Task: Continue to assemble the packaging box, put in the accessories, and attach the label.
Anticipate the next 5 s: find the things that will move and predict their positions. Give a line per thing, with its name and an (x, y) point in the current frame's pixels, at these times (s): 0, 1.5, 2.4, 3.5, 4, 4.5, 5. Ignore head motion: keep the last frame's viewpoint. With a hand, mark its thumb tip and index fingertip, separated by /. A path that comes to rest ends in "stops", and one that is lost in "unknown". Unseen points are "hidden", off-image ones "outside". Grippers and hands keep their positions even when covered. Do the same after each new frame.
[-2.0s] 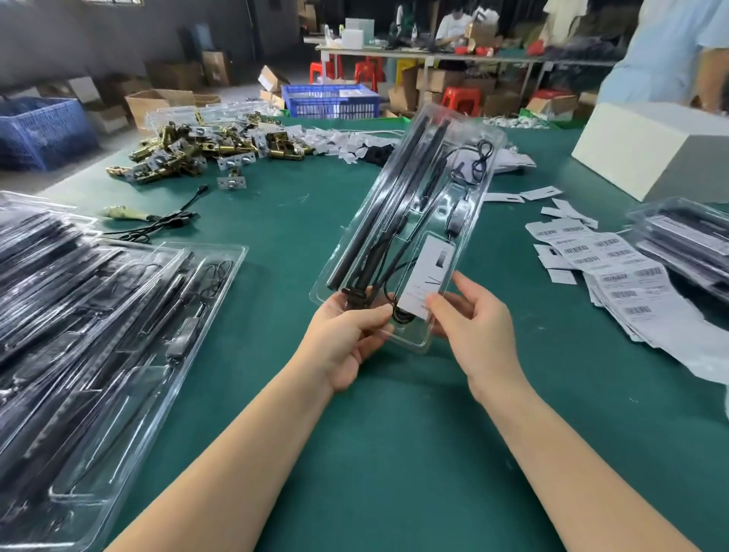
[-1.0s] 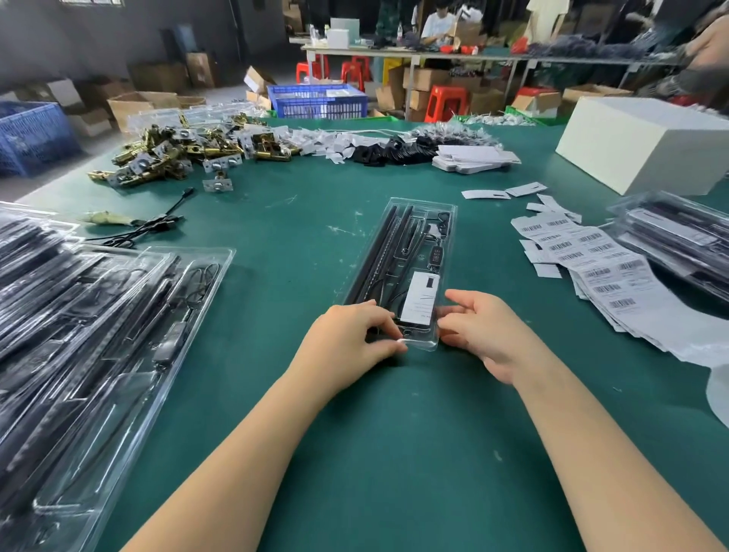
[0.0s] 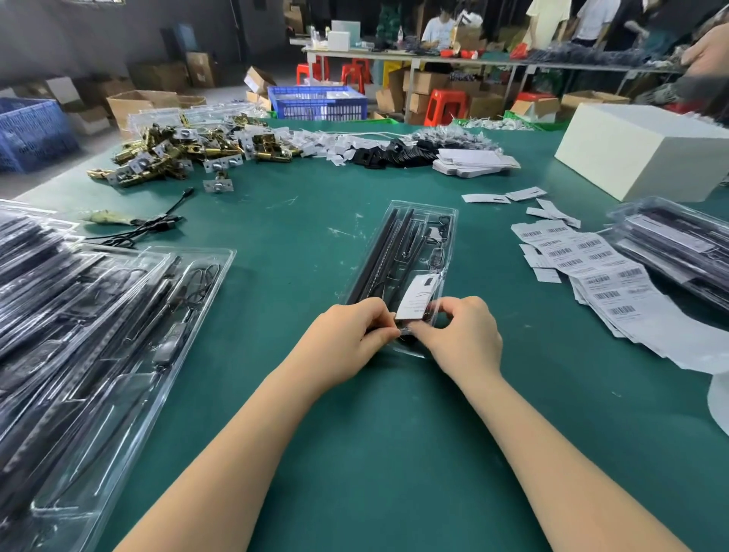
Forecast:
left hand: (396, 329)/(389, 332) (395, 327)/(385, 332) (397, 326)/(384, 332) (396, 326)/(387, 333) (396, 328)/(386, 332) (397, 329)/(387, 332) (412, 357)/(416, 333)
right hand: (407, 318)/(422, 314) (397, 317)/(410, 334) (416, 316)/(416, 329) (418, 313)/(420, 326) (418, 318)/(418, 330) (411, 332)/(416, 322) (436, 306)/(441, 303)

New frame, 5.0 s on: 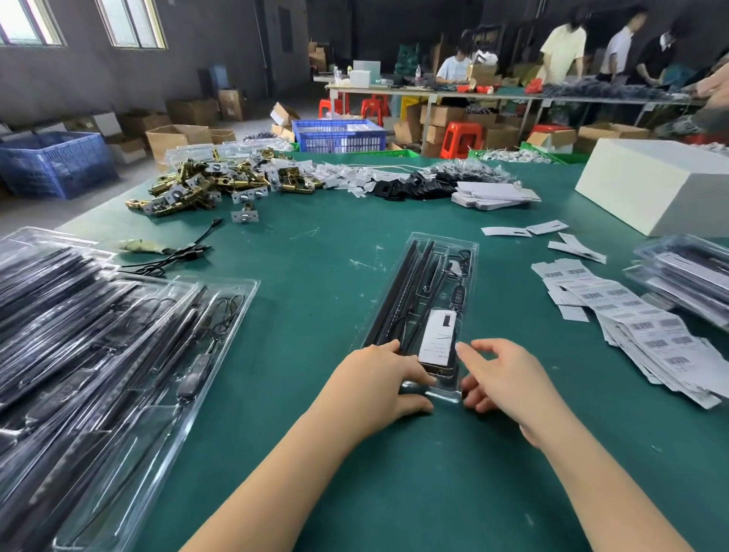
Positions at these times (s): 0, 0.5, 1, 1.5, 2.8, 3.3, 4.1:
clear blister pack with black lamp parts and white label: (424, 312) (413, 309) (407, 304) (337, 294) (336, 285) (339, 297) (342, 300)
left hand: (434, 398)/(438, 372) (431, 387)/(426, 392) (398, 341)/(366, 310) (355, 314)/(348, 311) (358, 313)/(347, 309) (355, 316)/(343, 314) (363, 322)/(352, 318)
right hand: (458, 345)/(463, 341) (439, 348)/(452, 334) (449, 342)/(438, 330) (431, 344)/(430, 345) (439, 351)/(444, 344) (440, 345)/(449, 315) (438, 370)/(447, 350)

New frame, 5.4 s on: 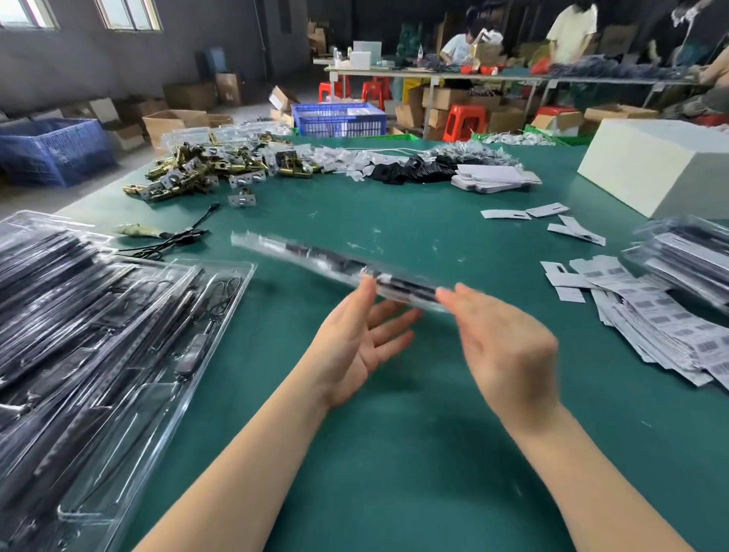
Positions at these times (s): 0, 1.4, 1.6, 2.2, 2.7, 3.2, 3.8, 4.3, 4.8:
clear blister pack with black lamp parts and white label: (347, 273) (368, 282) (364, 278) (373, 282) (374, 278) (384, 278) (368, 279) (368, 280) (383, 246)
left hand: (375, 280)/(394, 285) (402, 327)/(406, 301) (393, 331)/(403, 321) (397, 328)/(398, 317) (389, 317)/(379, 325) (383, 312)/(395, 319) (365, 298)/(385, 305) (374, 299)/(392, 305) (397, 304)/(354, 300)
right hand: (470, 305)/(454, 288) (415, 336)/(417, 334) (410, 341)/(409, 331) (409, 346)/(410, 338) (405, 345)/(407, 337) (407, 352)/(404, 341) (415, 335)/(410, 322) (442, 314)/(430, 305) (505, 281)/(505, 273)

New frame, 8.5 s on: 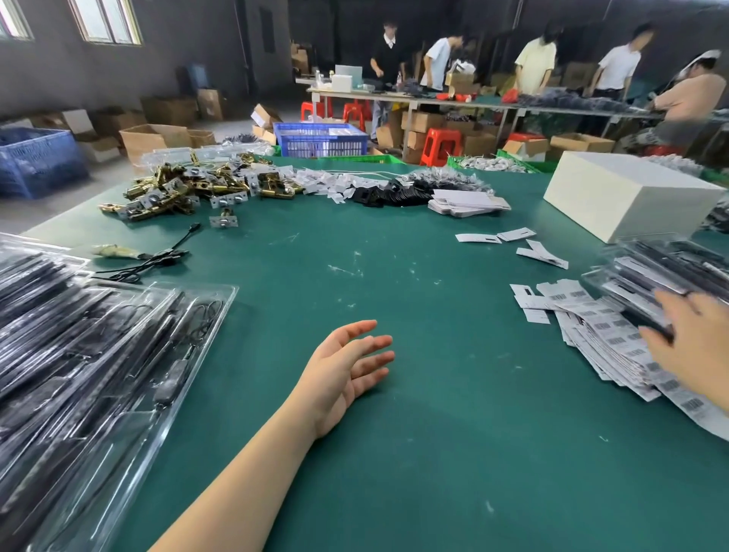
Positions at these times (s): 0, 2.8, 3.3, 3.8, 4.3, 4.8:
clear blister pack with black lamp parts, unlabeled: (114, 410) (90, 328) (402, 306) (360, 301) (354, 313) (329, 333)
black USB cable: hidden (5, 516) (458, 389) (415, 360) (482, 306) (394, 280)

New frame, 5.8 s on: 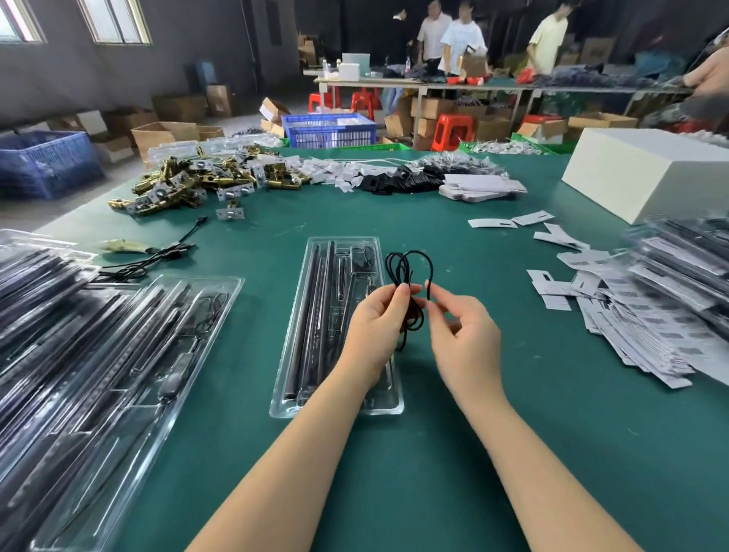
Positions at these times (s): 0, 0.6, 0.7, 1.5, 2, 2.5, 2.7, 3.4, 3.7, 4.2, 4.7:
black USB cable: (407, 290) (415, 290) (413, 290) (377, 296) (429, 304) (438, 307) (436, 307) (435, 309) (433, 309) (437, 315) (417, 332)
left hand: (405, 288)/(422, 290) (426, 294)/(429, 301) (427, 293)/(429, 303) (379, 280)/(389, 297) (423, 301)/(418, 325) (431, 304)/(420, 329) (427, 307)/(426, 314) (434, 310)/(421, 318) (426, 310)/(415, 294) (424, 343)/(408, 283) (367, 422)/(373, 335)
right hand: (430, 303)/(427, 282) (419, 317)/(416, 306) (421, 318)/(417, 310) (439, 314)/(452, 309) (433, 309)/(436, 291) (443, 311)/(447, 295) (444, 312)/(451, 293) (444, 320)/(427, 292) (435, 307)/(421, 319) (430, 316)/(421, 327) (415, 317)/(408, 331)

